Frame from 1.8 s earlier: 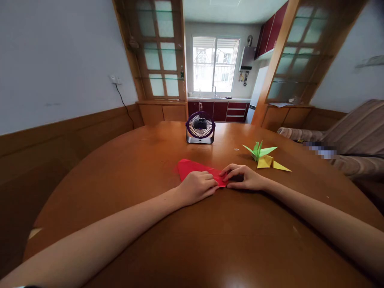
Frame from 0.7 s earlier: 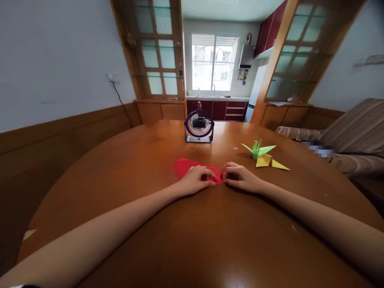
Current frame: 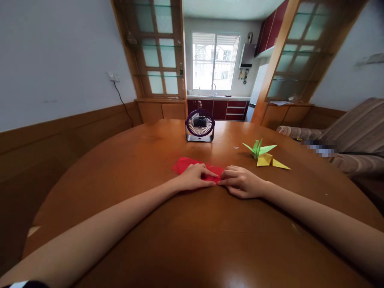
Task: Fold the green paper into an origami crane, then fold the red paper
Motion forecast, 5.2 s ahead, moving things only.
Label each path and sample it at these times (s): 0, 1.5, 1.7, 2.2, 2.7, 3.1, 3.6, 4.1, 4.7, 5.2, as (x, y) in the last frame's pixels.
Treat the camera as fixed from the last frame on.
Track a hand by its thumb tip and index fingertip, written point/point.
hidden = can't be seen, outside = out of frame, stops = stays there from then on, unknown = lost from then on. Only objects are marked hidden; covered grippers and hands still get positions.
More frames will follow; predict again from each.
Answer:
red origami paper: (196, 170) (200, 175) (202, 174) (210, 173) (213, 175) (211, 174) (209, 172) stops
left hand: (215, 185)/(217, 178) (196, 180)/(188, 176) (195, 182)/(192, 177) (198, 177)/(203, 177) (203, 187)/(211, 183) (202, 185)/(208, 183) (189, 183)/(194, 186) (177, 186)/(191, 193) (182, 187)/(190, 191) (180, 191)/(186, 195)
right hand: (228, 187)/(217, 188) (227, 188)/(220, 186) (227, 185)/(221, 183) (227, 172)/(225, 171) (226, 175)/(221, 167) (221, 184)/(214, 181) (222, 179)/(215, 178) stops

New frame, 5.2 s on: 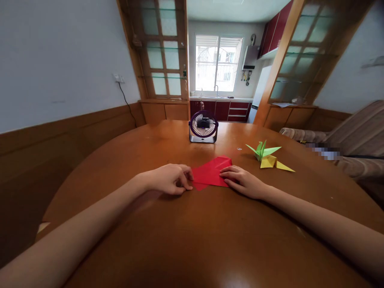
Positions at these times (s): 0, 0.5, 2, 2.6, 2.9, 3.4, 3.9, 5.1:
left hand: (185, 191)/(191, 195) (185, 169)/(180, 173) (185, 166)/(184, 165) (197, 185)/(200, 180) (196, 183)/(201, 183) (198, 187)/(199, 184) (198, 187)/(199, 186) (199, 179)/(200, 171)
right hand: (226, 181)/(218, 179) (226, 181)/(218, 179) (208, 184)/(204, 183) (210, 182)/(204, 182) (210, 181)/(204, 181) (212, 182)/(205, 183) stops

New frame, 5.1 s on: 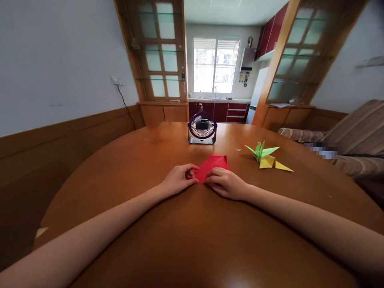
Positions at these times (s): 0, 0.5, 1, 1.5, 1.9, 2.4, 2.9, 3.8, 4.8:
red origami paper: (210, 168) (210, 168) (210, 168) (210, 169) (213, 172) (212, 171) (210, 171) (205, 172) (206, 176)
left hand: (199, 180)/(200, 172) (199, 180)/(200, 177) (201, 183)/(199, 178) (204, 183)/(199, 175) (199, 183)/(198, 177) (199, 181)/(199, 179) (195, 180)/(194, 181) (185, 171)/(182, 162) (185, 171)/(188, 169)
right hand: (211, 185)/(206, 186) (212, 187)/(202, 187) (214, 187)/(205, 188) (215, 187)/(207, 189) (231, 164)/(225, 166) (230, 167)/(223, 166) (229, 171)/(222, 172) (225, 168)/(222, 160) (227, 169)/(220, 162)

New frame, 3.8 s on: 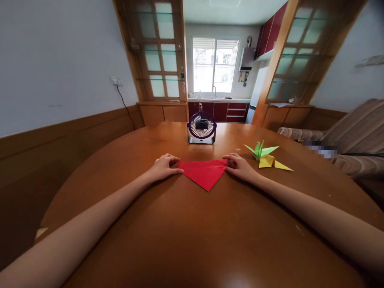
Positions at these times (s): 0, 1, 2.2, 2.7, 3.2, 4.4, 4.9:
left hand: (185, 170)/(181, 162) (185, 171)/(187, 169) (185, 177)/(190, 178) (180, 175)/(187, 176) unknown
right hand: (224, 167)/(221, 160) (226, 169)/(220, 161) (226, 176)/(222, 178) (227, 175)/(221, 175) (227, 176)/(220, 175) (223, 172)/(217, 172) (221, 174)/(214, 177)

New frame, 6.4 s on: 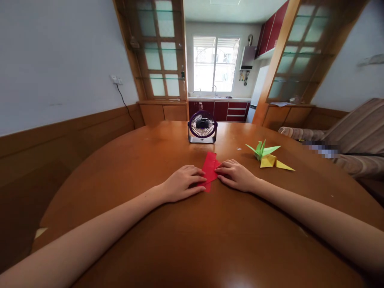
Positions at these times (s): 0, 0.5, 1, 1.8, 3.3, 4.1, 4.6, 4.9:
left hand: (204, 189)/(208, 182) (202, 188)/(205, 187) (203, 191)/(205, 185) (201, 180)/(204, 180) (203, 178)/(203, 177) (201, 175)/(201, 175) (201, 176)/(201, 166) (198, 174)/(199, 167)
right hand: (219, 177)/(214, 174) (220, 179)/(214, 179) (220, 182)/(208, 180) stops

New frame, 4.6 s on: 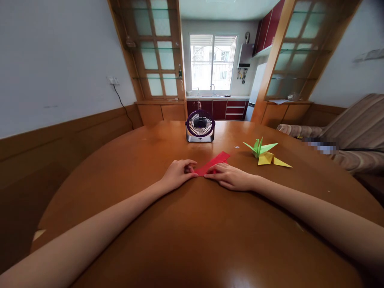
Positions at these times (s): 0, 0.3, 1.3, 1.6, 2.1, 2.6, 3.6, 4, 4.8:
red origami paper: (211, 165) (211, 165) (211, 166) (210, 166) (210, 166) (210, 166) (205, 174) (201, 174) (197, 170)
left hand: (199, 175)/(198, 165) (196, 173)/(197, 166) (197, 183)/(205, 178) (197, 179)/(202, 179) (192, 177)/(193, 179) (196, 182)/(201, 176) (193, 173)/(190, 167) (194, 175)/(192, 167) (191, 174)/(192, 165)
right hand: (217, 182)/(204, 178) (217, 181)/(205, 177) (217, 180)/(205, 178) (218, 180)/(206, 179) (218, 180)/(207, 178) (219, 174)/(208, 173) (222, 169)/(213, 169) (220, 174)/(212, 174) (222, 182)/(218, 179)

